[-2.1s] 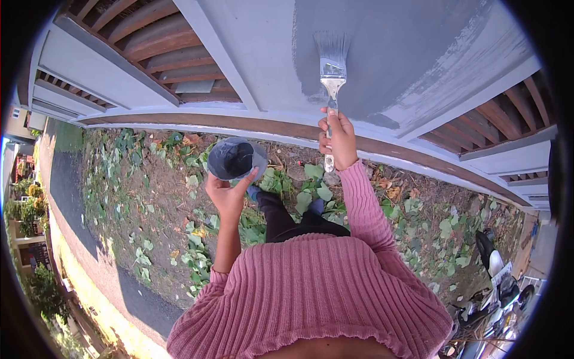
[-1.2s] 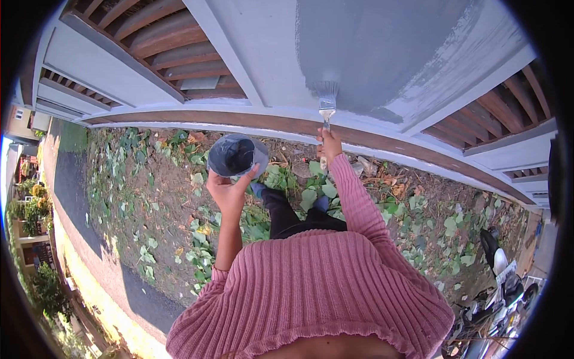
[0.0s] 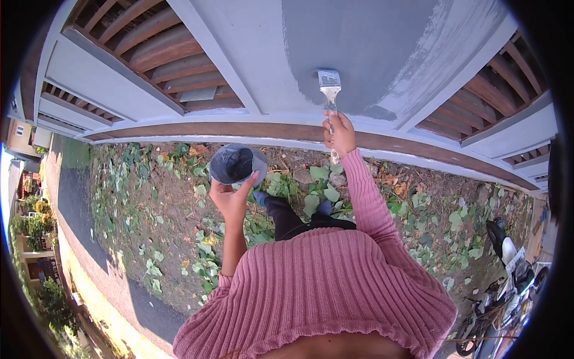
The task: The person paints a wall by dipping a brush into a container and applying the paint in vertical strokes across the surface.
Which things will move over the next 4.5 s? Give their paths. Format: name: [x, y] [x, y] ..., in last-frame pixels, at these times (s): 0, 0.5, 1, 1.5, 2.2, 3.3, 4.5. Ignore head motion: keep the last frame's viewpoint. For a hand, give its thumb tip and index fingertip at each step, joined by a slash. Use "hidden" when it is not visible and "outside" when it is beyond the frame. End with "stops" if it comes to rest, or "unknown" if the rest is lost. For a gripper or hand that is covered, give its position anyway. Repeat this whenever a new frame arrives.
paintbrush with white handle: [332, 103] [340, 77] [330, 116] [328, 131] [331, 133] [329, 116] [319, 116]
plastic cup of grey paint: [237, 165] [243, 156] [243, 151] [242, 156] [240, 162] [240, 160] [221, 177]
left hand: [255, 175]/[236, 161] [261, 167]/[242, 151] [261, 160]/[242, 147] [259, 166]/[241, 151] [256, 173]/[237, 158] [257, 171]/[238, 156] [239, 184]/[218, 171]
right hand: [332, 112]/[325, 116] [339, 95]/[331, 96] [328, 128]/[323, 132] [324, 138]/[321, 143] [329, 136]/[326, 142] [327, 127]/[323, 131] [318, 124]/[315, 131]

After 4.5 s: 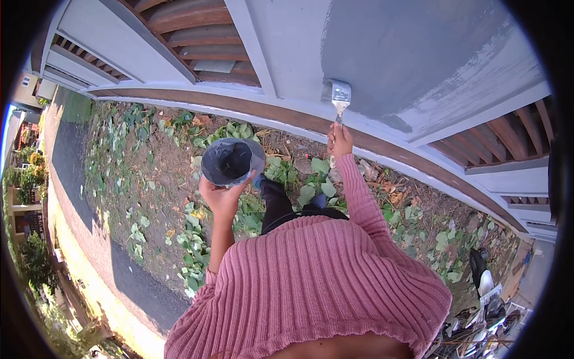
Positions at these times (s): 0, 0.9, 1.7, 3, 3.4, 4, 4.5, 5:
paintbrush with white handle: [340, 114] [320, 118] [327, 107] outside outside [340, 92] [332, 129] [401, 0]
plastic cup of grey paint: [231, 162] [231, 158] [234, 161] [223, 175] [235, 172] [272, 163] [247, 178] [268, 155]
left hand: [249, 173]/[229, 156] [250, 169]/[229, 150] [253, 172]/[233, 153] [243, 186]/[221, 170] [254, 185]/[231, 168] [287, 180]/[266, 157] [266, 194]/[246, 174] [283, 172]/[263, 146]
right hand: [337, 122]/[332, 128] [314, 125]/[312, 131] [322, 114]/[318, 121] outside outside [333, 103]/[330, 112] [326, 136]/[327, 142] [392, 15]/[381, 31]

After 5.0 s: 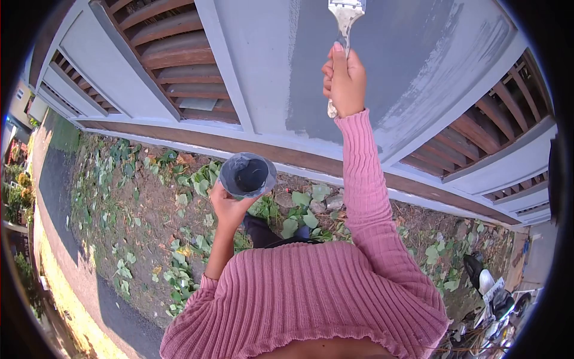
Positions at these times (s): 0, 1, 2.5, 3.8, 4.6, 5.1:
paintbrush with white handle: [344, 31] [309, 153] [300, 109] [300, 161] [307, 171] [307, 169]
plastic cup of grey paint: [247, 176] [245, 178] [231, 183] [229, 185] [235, 179] [235, 182]
left hand: [260, 190]/[242, 168] [258, 191]/[241, 173] [246, 195]/[230, 179] [243, 198]/[227, 180] [251, 193]/[234, 176] [250, 195]/[233, 177]
right hand: [337, 45]/[331, 60] [307, 158]/[305, 168] [295, 119]/[292, 126] [298, 161]/[298, 171] [305, 173]/[304, 182] [303, 171]/[304, 180]

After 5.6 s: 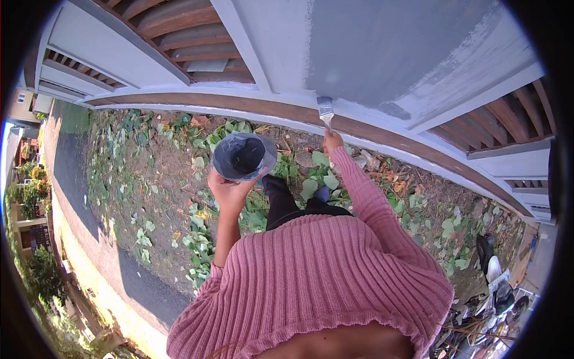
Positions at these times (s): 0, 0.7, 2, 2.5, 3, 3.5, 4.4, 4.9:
paintbrush with white handle: [328, 126] [316, 129] [310, 127] [312, 131] [316, 125] [307, 103] [314, 7] [308, 91]
plastic cup of grey paint: hidden hidden [216, 162] [230, 162] [234, 164] [226, 162] [224, 163] [230, 155]
right hand: [325, 129]/[324, 139] [312, 129]/[313, 140] [307, 129]/[305, 140] [309, 131]/[307, 143] [312, 125]/[311, 135] [306, 107]/[304, 119] [308, 14]/[301, 31] [304, 98]/[301, 108]

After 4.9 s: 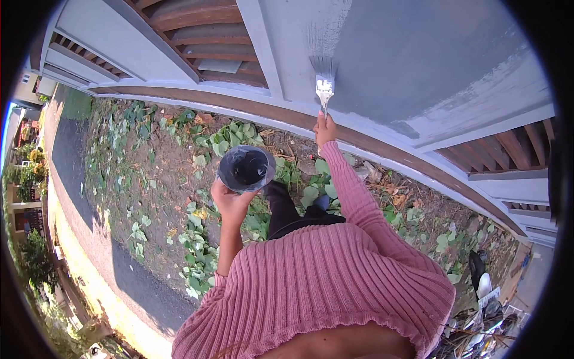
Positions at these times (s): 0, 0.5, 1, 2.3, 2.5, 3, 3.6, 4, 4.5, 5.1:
paintbrush with white handle: [324, 104] [318, 135] [345, 136] [356, 138] [353, 149] [350, 151] [361, 129] [344, 140] [334, 130] [329, 93]
plastic cup of grey paint: [246, 169] [234, 180] [246, 180] [262, 181] [262, 180] [265, 178] [267, 179] [259, 179] [237, 167] [229, 174]
left hand: [262, 184]/[243, 163] [250, 191]/[231, 174] [262, 194]/[243, 173] [276, 197]/[261, 176] [276, 195]/[258, 174] [279, 193]/[265, 173] [283, 196]/[265, 175] [274, 193]/[256, 174] [252, 180]/[232, 160] [245, 185]/[224, 168]
right hand: [320, 111]/[315, 120] [316, 134]/[313, 144] [341, 138]/[338, 149] [354, 135]/[350, 145] [350, 148]/[346, 159] [348, 154]/[344, 164] [357, 134]/[355, 148] [341, 142]/[340, 153] [332, 129]/[330, 141] [327, 100]/[325, 116]

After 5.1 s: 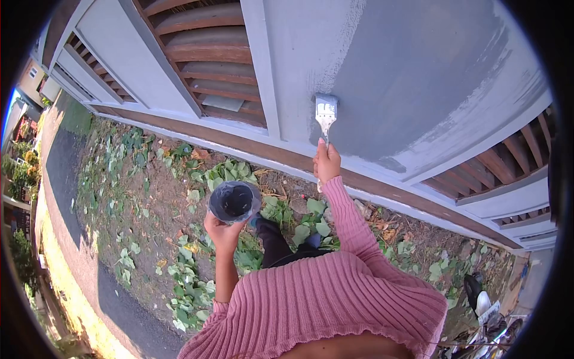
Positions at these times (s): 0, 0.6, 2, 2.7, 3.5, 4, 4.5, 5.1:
paintbrush with white handle: [325, 133] [350, 60] [336, 137] [314, 177] [357, 120] [432, 48] [345, 152] [328, 151]
plastic cup of grey paint: [234, 202] [229, 212] [262, 211] [238, 208] [230, 216] [246, 210] [258, 201] [249, 204]
left hand: [249, 213]/[230, 196] [244, 222]/[226, 208] [274, 224]/[257, 205] [251, 220]/[234, 201] [245, 228]/[227, 212] [259, 224]/[242, 207] [271, 215]/[254, 196] [261, 217]/[246, 201]
right hand: [322, 139]/[320, 153] [348, 67]/[343, 87] [330, 144]/[328, 154] [309, 180]/[309, 190] [352, 126]/[346, 141] [428, 55]/[416, 70] [340, 158]/[339, 169] [325, 154]/[324, 166]

